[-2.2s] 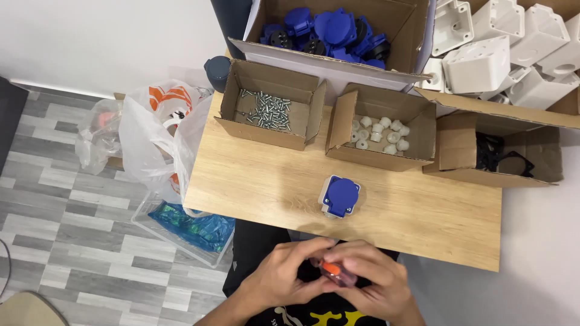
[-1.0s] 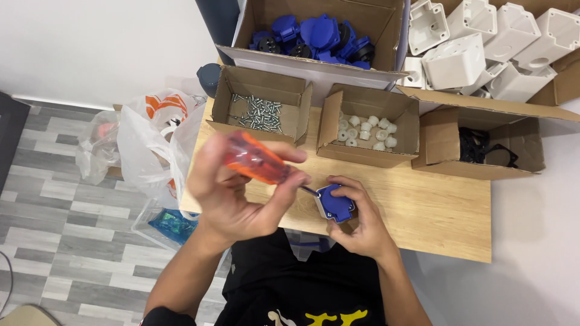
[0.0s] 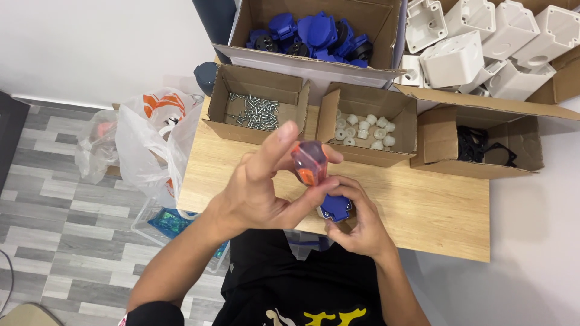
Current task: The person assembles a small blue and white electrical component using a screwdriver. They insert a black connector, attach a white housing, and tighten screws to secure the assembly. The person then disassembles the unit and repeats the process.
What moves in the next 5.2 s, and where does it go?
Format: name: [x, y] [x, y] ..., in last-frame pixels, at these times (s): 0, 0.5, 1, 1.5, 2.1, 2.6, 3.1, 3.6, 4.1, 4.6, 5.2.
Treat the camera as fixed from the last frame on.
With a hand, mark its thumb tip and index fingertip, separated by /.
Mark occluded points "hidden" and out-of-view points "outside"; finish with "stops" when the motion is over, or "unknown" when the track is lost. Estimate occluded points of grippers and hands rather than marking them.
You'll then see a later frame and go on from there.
orange-handled screwdriver: [309, 166] [310, 163] [349, 146] [322, 167] hidden hidden hidden hidden hidden hidden hidden
left hand: [330, 181]/[287, 140] [343, 178]/[319, 141] [335, 178]/[332, 184] [348, 124]/[341, 103] [342, 198]/[346, 152] [321, 164]/[321, 166] [312, 182]/[310, 217] [368, 147]/[330, 128] [322, 172]/[334, 190] [363, 180]/[360, 107] [300, 186]/[349, 179]

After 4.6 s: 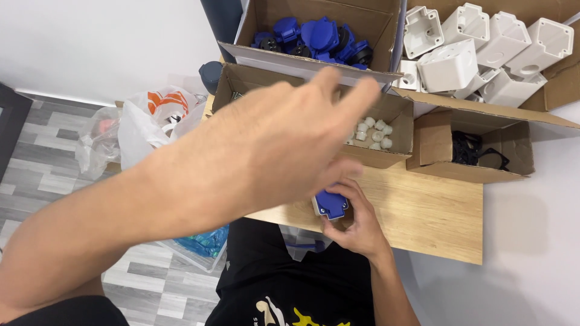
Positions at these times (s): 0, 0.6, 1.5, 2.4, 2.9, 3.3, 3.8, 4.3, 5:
orange-handled screwdriver: hidden hidden hidden hidden hidden hidden [361, 162] [341, 166] [332, 148]
left hand: [361, 171]/[359, 102] [301, 176]/[347, 170] [311, 202]/[356, 152] [355, 161]/[332, 153] [329, 216]/[328, 199] [327, 131]/[319, 150] [317, 185]/[340, 193] [363, 182]/[373, 161] [360, 167]/[353, 108]
right hand: [324, 218]/[328, 188] [324, 219]/[331, 193] [321, 217]/[329, 186] [322, 217]/[328, 188] [323, 218]/[330, 188] [323, 217]/[326, 188] [323, 219]/[336, 211] [323, 219]/[331, 193] [321, 216]/[326, 187]

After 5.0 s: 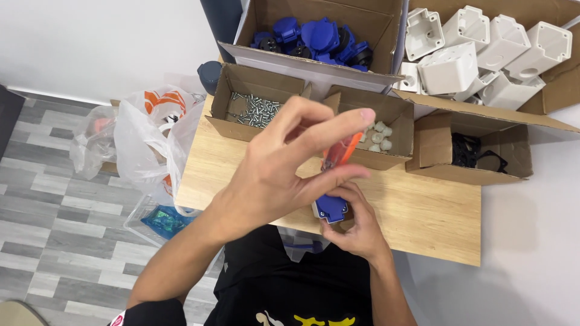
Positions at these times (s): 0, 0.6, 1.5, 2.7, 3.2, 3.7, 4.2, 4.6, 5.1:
orange-handled screwdriver: [339, 156] [342, 156] [349, 159] [270, 142] [251, 174] [303, 181] stops
assembled blue and white socket: [331, 207] [332, 210] [332, 210] [335, 203] [338, 203] [340, 205] [307, 214] [230, 206] [132, 202]
left hand: [366, 174]/[362, 116] [365, 179]/[362, 112] [366, 178]/[363, 120] [298, 154]/[226, 107] [242, 179]/[197, 167] [287, 189]/[277, 171] [316, 239]/[299, 180] [220, 204]/[249, 190] [121, 199]/[144, 182]
right hand: [322, 220]/[327, 191] [323, 221]/[332, 195] [319, 221]/[329, 190] [318, 223]/[336, 182] [317, 222]/[332, 178] [317, 224]/[335, 184] [304, 241]/[316, 209] [294, 228]/[309, 192] [301, 208]/[310, 195]

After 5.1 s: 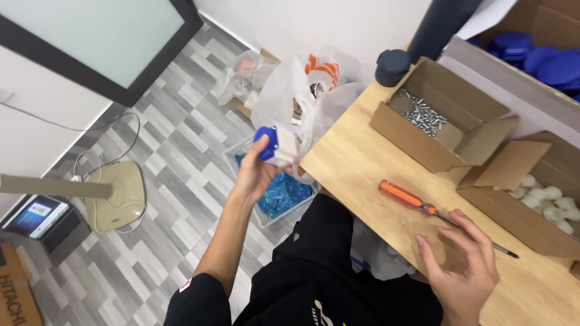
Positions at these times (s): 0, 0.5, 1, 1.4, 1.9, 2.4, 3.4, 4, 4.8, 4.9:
assembled blue and white socket: [275, 146] [264, 200] [301, 194] [273, 194] stops
blue socket cover with black connector: [562, 70] [562, 70] [562, 70] [562, 70] [562, 70] [550, 66] outside [490, 271] [465, 264] [466, 263]
left hand: [268, 138]/[284, 133] [274, 200]/[263, 194] [302, 200]/[294, 195] [309, 200]/[313, 200] [357, 230]/[362, 202] [368, 227]/[364, 208] [393, 300]/[402, 294] [483, 298]/[500, 261] [466, 294]/[476, 255] [465, 295]/[476, 254]
right hand: [419, 235]/[440, 229] [422, 234]/[441, 229] [427, 232]/[442, 227] [423, 232]/[434, 226] [499, 180]/[523, 167] [539, 90]/[560, 49] [571, 250]/outside [568, 323]/outside outside outside

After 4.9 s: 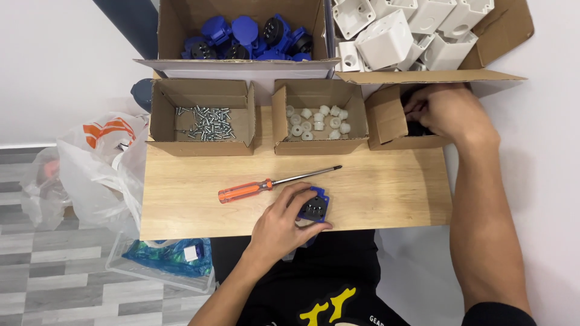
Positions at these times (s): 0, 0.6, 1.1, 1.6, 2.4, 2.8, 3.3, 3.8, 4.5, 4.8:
black rubber gasket: hidden [442, 122] [340, 205] [324, 235] [319, 204] stops
left hand: [331, 226]/[314, 193] [334, 228]/[313, 195] [315, 224]/[302, 200] [309, 236]/[313, 229] [308, 218]/[309, 209] [307, 214]/[306, 206] [308, 215]/[306, 207] [309, 217]/[308, 209] [306, 218]/[304, 216] [301, 217]/[305, 219]
right hand: [421, 117]/[406, 113] [454, 124]/[462, 122] [352, 212]/[353, 203] [321, 250]/[332, 243] [326, 221]/[327, 216] [327, 214]/[325, 212] [328, 214]/[326, 212] [327, 215]/[325, 214] [326, 217]/[326, 220] [329, 222]/[325, 221]

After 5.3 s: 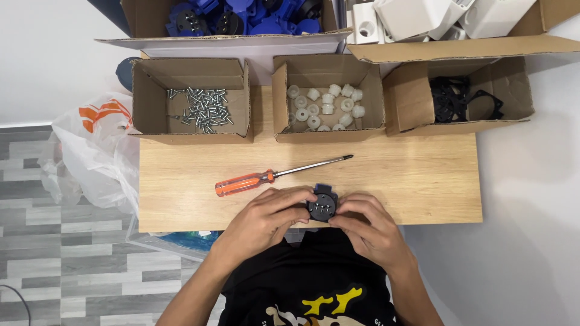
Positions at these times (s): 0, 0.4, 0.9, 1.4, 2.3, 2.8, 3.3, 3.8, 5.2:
blue socket cover with black connector: [322, 205] [318, 203] [318, 204] [319, 206] [321, 209] [298, 207] [288, 206] [286, 201] [299, 195]
black rubber gasket: [322, 206] [318, 205] [318, 205] [320, 207] [320, 208] [299, 206] [290, 204] [287, 200] [300, 195]
white plastic housing: [411, 15] [411, 15] [411, 15] [411, 15] [411, 15] [411, 15] [418, 3] [461, 110] [346, 190]
left hand: [301, 214]/[306, 218] [313, 222]/[304, 216] [315, 216]/[314, 191] [306, 204]/[312, 190] [335, 231]/[324, 185] [310, 224]/[307, 180] [295, 225]/[293, 176] [295, 222]/[290, 167] [305, 218]/[289, 163]
right hand: [337, 222]/[331, 219] [338, 222]/[334, 216] [333, 196]/[327, 190] [334, 195]/[332, 194] [337, 205]/[347, 201] [389, 153]/[398, 146] [403, 32]/outside [421, 134]/[502, 61] [335, 204]/[348, 171]

